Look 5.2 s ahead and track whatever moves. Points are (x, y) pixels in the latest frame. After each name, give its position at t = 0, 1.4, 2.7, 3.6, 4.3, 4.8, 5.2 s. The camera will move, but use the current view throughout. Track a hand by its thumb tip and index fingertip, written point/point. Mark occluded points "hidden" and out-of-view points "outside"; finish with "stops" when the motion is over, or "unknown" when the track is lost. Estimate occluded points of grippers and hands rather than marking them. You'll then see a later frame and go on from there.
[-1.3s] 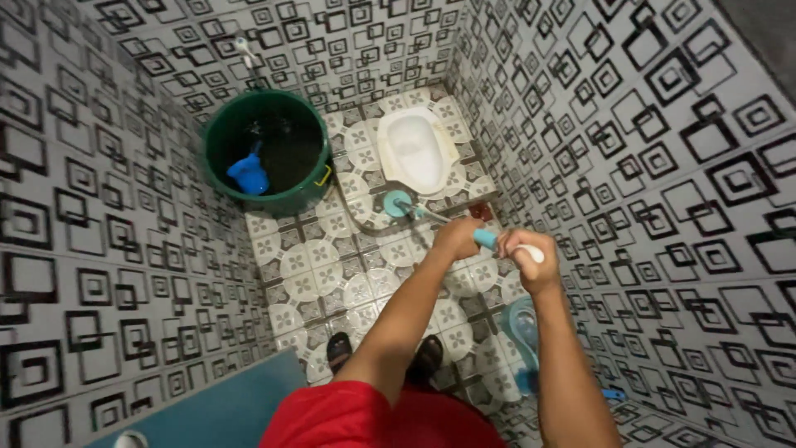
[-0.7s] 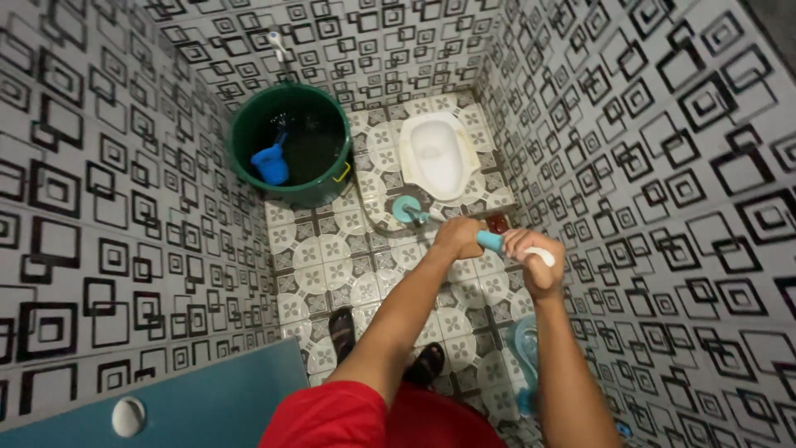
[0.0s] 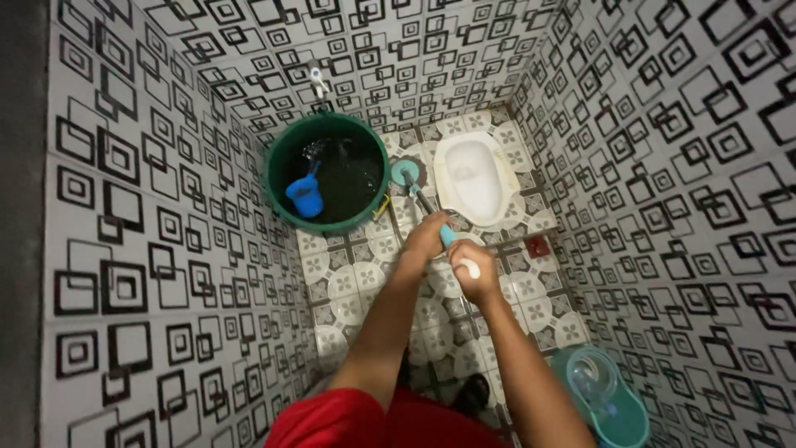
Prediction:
teal spin mop with round head: (424, 204) (469, 249) (436, 136) (439, 191) (410, 142) (419, 154) (444, 171)
left hand: (451, 236)/(449, 219) (486, 281)/(487, 267) (468, 178)/(462, 167) (469, 225)/(470, 210) (442, 177)/(437, 168) (448, 191)/(448, 178) (476, 203)/(475, 191)
right hand: (456, 262)/(455, 263) (498, 308)/(496, 305) (459, 175)/(459, 178) (480, 239)/(478, 240) (437, 181)/(436, 181) (450, 195)/(449, 196) (479, 202)/(474, 209)

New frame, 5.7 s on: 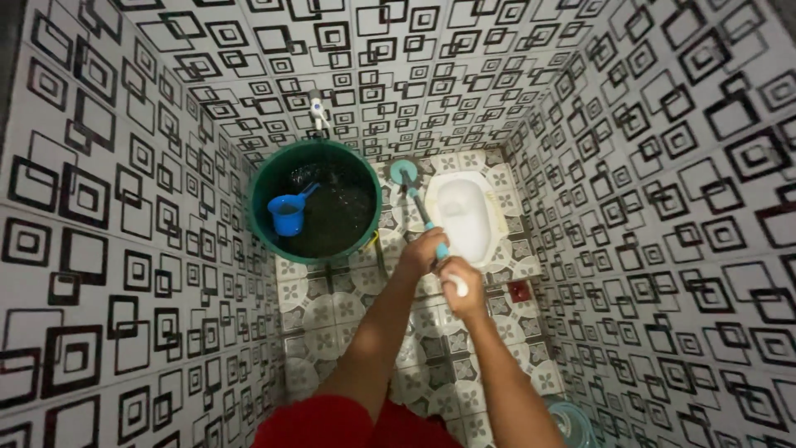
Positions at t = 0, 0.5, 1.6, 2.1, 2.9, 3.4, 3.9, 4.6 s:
teal spin mop with round head: (423, 210) (443, 217) (435, 301) (399, 273) (399, 305) (398, 295) (406, 318) (410, 338)
left hand: (443, 253)/(445, 241) (462, 254)/(470, 237) (464, 335)/(471, 320) (419, 321)/(429, 293) (437, 351)/(432, 347) (425, 332)/(444, 305) (439, 355)/(445, 347) (431, 373)/(442, 358)
right hand: (448, 279)/(444, 278) (484, 267)/(476, 267) (503, 378)/(494, 378) (426, 359)/(425, 359) (449, 402)/(439, 400) (437, 382)/(430, 383) (464, 408)/(458, 409) outside

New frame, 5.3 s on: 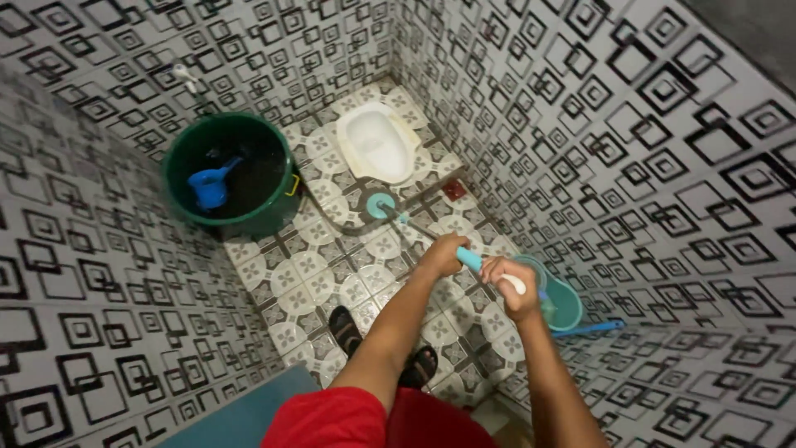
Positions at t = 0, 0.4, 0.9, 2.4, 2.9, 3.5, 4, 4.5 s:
teal spin mop with round head: (423, 231) (477, 243) (528, 267) (507, 228) (495, 204) (503, 213) (531, 278) (488, 265)
left hand: (461, 259)/(468, 249) (504, 277)/(508, 264) (532, 313)/(542, 297) (497, 270)/(510, 262) (481, 250)/(495, 238) (492, 257)/(500, 253) (520, 329)/(529, 320) (495, 312)/(500, 298)
right hand: (497, 280)/(495, 283) (537, 289)/(533, 290) (569, 320)/(567, 322) (502, 269)/(501, 263) (488, 240)/(491, 234) (498, 258)/(500, 253) (537, 337)/(536, 335) (528, 334)/(523, 331)

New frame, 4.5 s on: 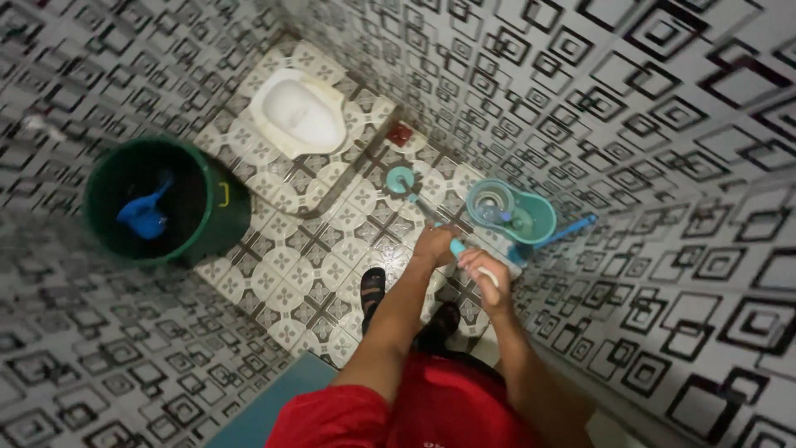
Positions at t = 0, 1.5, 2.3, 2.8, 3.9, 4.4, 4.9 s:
teal spin mop with round head: (428, 213) (392, 139) (436, 114) (424, 131) (455, 110) (412, 170) (448, 140)
left hand: (456, 254)/(458, 237) (441, 159)/(440, 153) (476, 133)/(468, 128) (466, 139)/(459, 133) (495, 121)/(485, 118) (453, 166)/(443, 162) (493, 139)/(484, 125)
right hand: (474, 274)/(470, 271) (453, 129)/(454, 142) (498, 117)/(496, 119) (506, 95)/(499, 100) (526, 59)/(530, 81) (479, 108)/(488, 126) (520, 94)/(525, 109)

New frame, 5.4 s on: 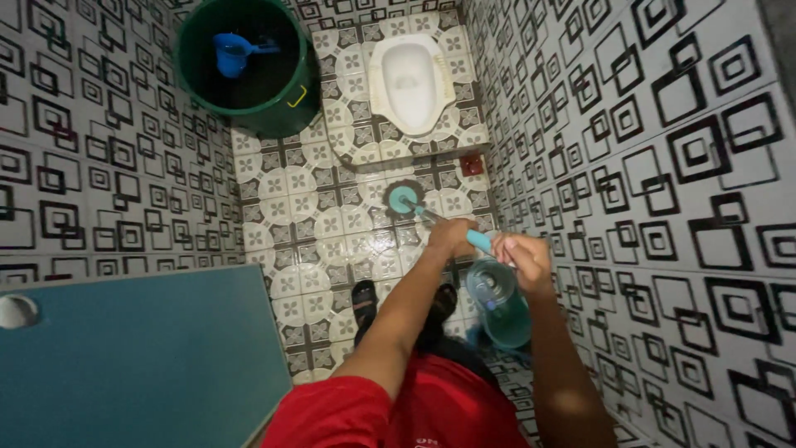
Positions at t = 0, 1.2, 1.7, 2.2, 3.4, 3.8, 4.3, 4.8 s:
teal spin mop with round head: (434, 218) (431, 210) (337, 205) (364, 197) (289, 155) (273, 133) (293, 92) (308, 79)
left hand: (475, 249)/(476, 237) (456, 252)/(462, 240) (386, 239)/(389, 229) (401, 236)/(403, 228) (337, 181)/(338, 170) (318, 145)/(319, 127) (291, 85)/(301, 67) (312, 67)/(320, 31)
right hand: (510, 240)/(502, 259) (457, 249)/(448, 260) (399, 231)/(398, 252) (382, 236)/(385, 251) (320, 163)/(319, 175) (307, 89)/(310, 123) (327, 117)/(328, 97) (316, 87)/(327, 76)

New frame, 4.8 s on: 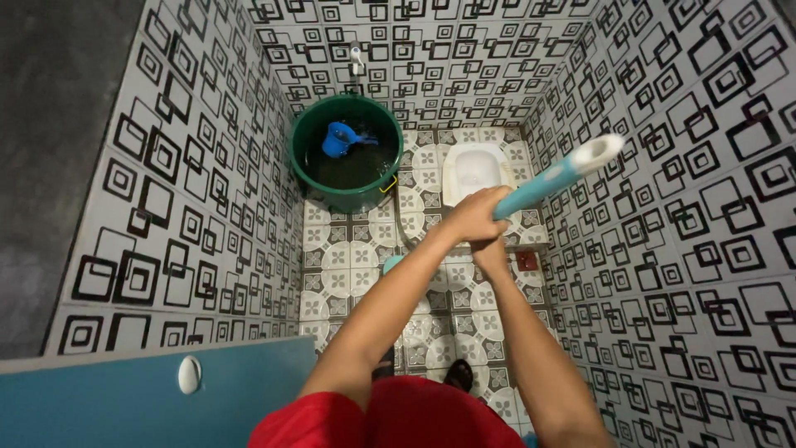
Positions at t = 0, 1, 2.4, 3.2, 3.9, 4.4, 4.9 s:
teal spin mop with round head: (475, 224) (499, 200) (490, 224) (503, 229) (471, 227) (410, 228) (373, 234)
left hand: (504, 224)/(511, 196) (447, 229)/(446, 224) (448, 261)/(444, 243) (459, 263)/(480, 228) (464, 247)/(464, 237) (414, 239)/(415, 223) (409, 239)/(409, 213)
right hand: (470, 227)/(476, 217) (571, 149)/(559, 159) (522, 196)/(514, 200) (527, 219)/(525, 210) (472, 217)/(478, 205) (423, 203)/(431, 182) (386, 228)/(394, 231)

